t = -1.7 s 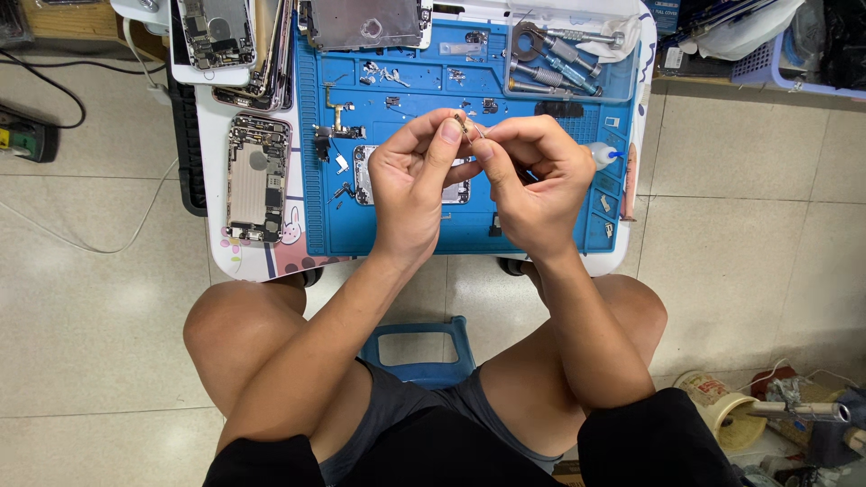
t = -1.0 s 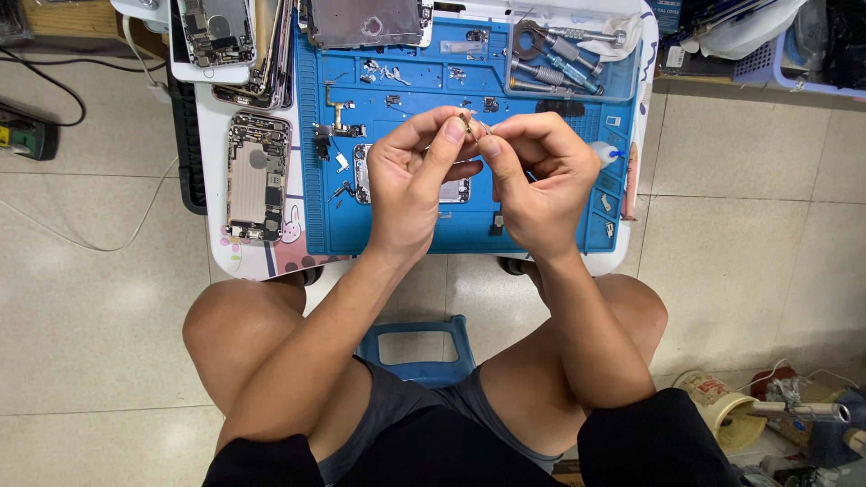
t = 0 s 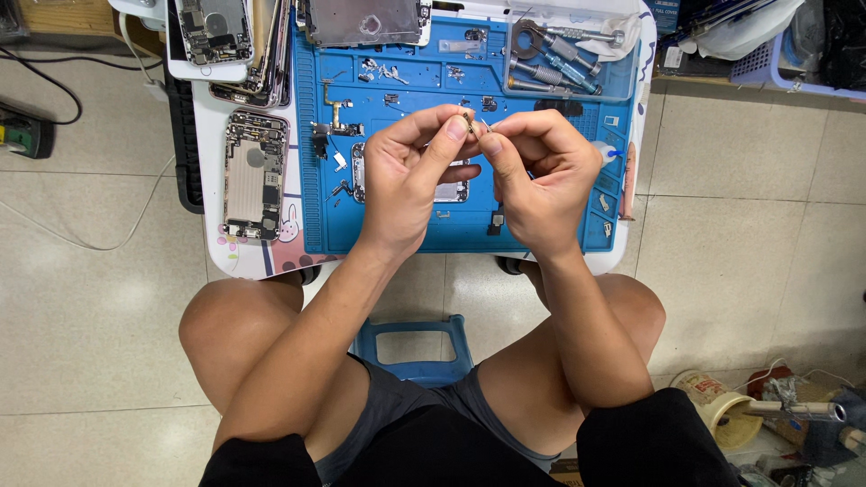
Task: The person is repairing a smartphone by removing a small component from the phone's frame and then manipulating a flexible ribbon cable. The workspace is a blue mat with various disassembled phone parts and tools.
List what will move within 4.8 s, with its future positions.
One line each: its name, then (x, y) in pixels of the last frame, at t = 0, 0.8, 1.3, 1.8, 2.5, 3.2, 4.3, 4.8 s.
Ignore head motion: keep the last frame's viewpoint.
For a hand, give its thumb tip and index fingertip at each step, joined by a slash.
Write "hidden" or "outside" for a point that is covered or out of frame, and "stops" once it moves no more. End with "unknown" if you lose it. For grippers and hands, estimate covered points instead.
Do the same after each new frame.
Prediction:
left hand: (462, 124)/(471, 110) (464, 127)/(473, 118) (461, 131)/(472, 127) (459, 134)/(473, 132) (462, 130)/(471, 123) (473, 144)/(472, 128) (470, 144)/(478, 120) (476, 145)/(478, 120)
right hand: (487, 130)/(491, 125) (484, 142)/(489, 135) stops

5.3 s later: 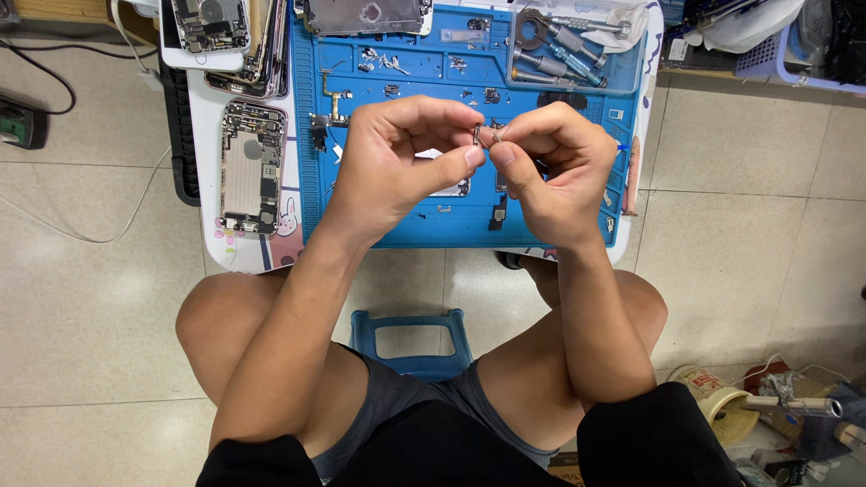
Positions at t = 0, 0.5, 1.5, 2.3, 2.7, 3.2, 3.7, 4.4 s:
curved metal tweezers: (495, 137) (497, 140) (492, 141) (512, 119) (501, 134) (499, 148) (495, 150) (489, 147)
left hand: (482, 156)/(480, 119) (481, 160)/(481, 122) (477, 157)/(476, 123) (481, 138)/(472, 110) (476, 137)/(471, 108) (482, 157)/(483, 130) (481, 163)/(482, 136) (480, 162)/(484, 126)
right hand: (493, 142)/(496, 137) (494, 146)/(494, 141) (487, 147)/(494, 143) (515, 126)/(517, 116) (498, 136)/(498, 131) (501, 152)/(496, 145) (496, 152)/(488, 144) (491, 151)/(477, 146)

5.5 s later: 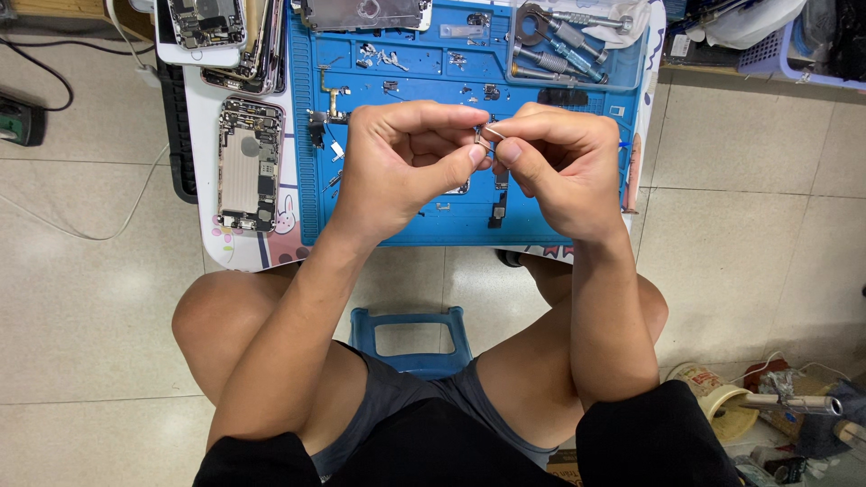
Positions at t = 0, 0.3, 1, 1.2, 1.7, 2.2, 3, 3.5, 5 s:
curved metal tweezers: (498, 139) (497, 138) (500, 138) (499, 141) (499, 142) (496, 145) (554, 142) (534, 140) (505, 142)
left hand: (483, 155)/(487, 119) (483, 155)/(485, 119) (479, 159)/(482, 121) (482, 162)/(484, 124) (481, 160)/(483, 129) (481, 166)/(482, 128) (482, 154)/(491, 124) (473, 143)/(498, 132) (474, 141)/(489, 138)

